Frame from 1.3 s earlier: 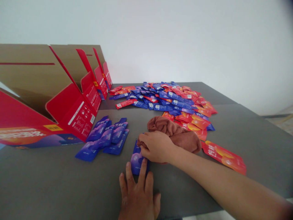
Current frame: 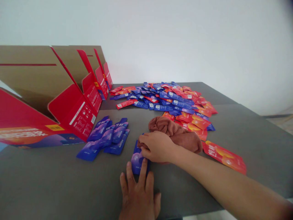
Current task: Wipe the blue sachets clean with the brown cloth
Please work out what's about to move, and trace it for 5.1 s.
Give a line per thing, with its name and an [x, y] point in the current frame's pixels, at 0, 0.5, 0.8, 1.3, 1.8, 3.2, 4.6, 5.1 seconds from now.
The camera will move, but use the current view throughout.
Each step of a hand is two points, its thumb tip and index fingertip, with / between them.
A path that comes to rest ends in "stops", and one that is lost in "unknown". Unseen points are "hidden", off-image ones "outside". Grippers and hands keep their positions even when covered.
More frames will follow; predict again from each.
right hand: [143, 148]/[143, 146] [142, 155]/[139, 152] [142, 151]/[141, 148] [143, 148]/[142, 146] [143, 153]/[140, 150] [142, 154]/[139, 151] [142, 155]/[139, 152] [142, 150]/[141, 147]

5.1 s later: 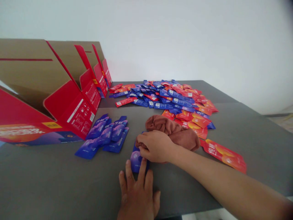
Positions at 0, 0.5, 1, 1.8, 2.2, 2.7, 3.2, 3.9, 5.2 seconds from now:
left hand: [149, 188]/[150, 172] [150, 189]/[150, 173] [149, 189]/[150, 172] [149, 189]/[150, 173] [150, 189]/[150, 173] [150, 188]/[150, 173] [150, 189]/[150, 173] [151, 188]/[150, 173] [155, 186]/[152, 169]
right hand: [141, 148]/[141, 145] [141, 151]/[139, 148] [141, 153]/[138, 151] [141, 149]/[140, 146] [141, 152]/[138, 149] [142, 146]/[141, 145] [141, 148]/[141, 146] [142, 151]/[140, 148] [139, 151]/[138, 148]

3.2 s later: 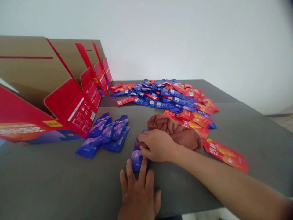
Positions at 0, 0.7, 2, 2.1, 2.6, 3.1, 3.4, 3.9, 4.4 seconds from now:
left hand: [150, 188]/[151, 172] [152, 187]/[151, 172] [155, 185]/[152, 169] [157, 185]/[152, 169] [148, 187]/[151, 169] [146, 190]/[151, 169] stops

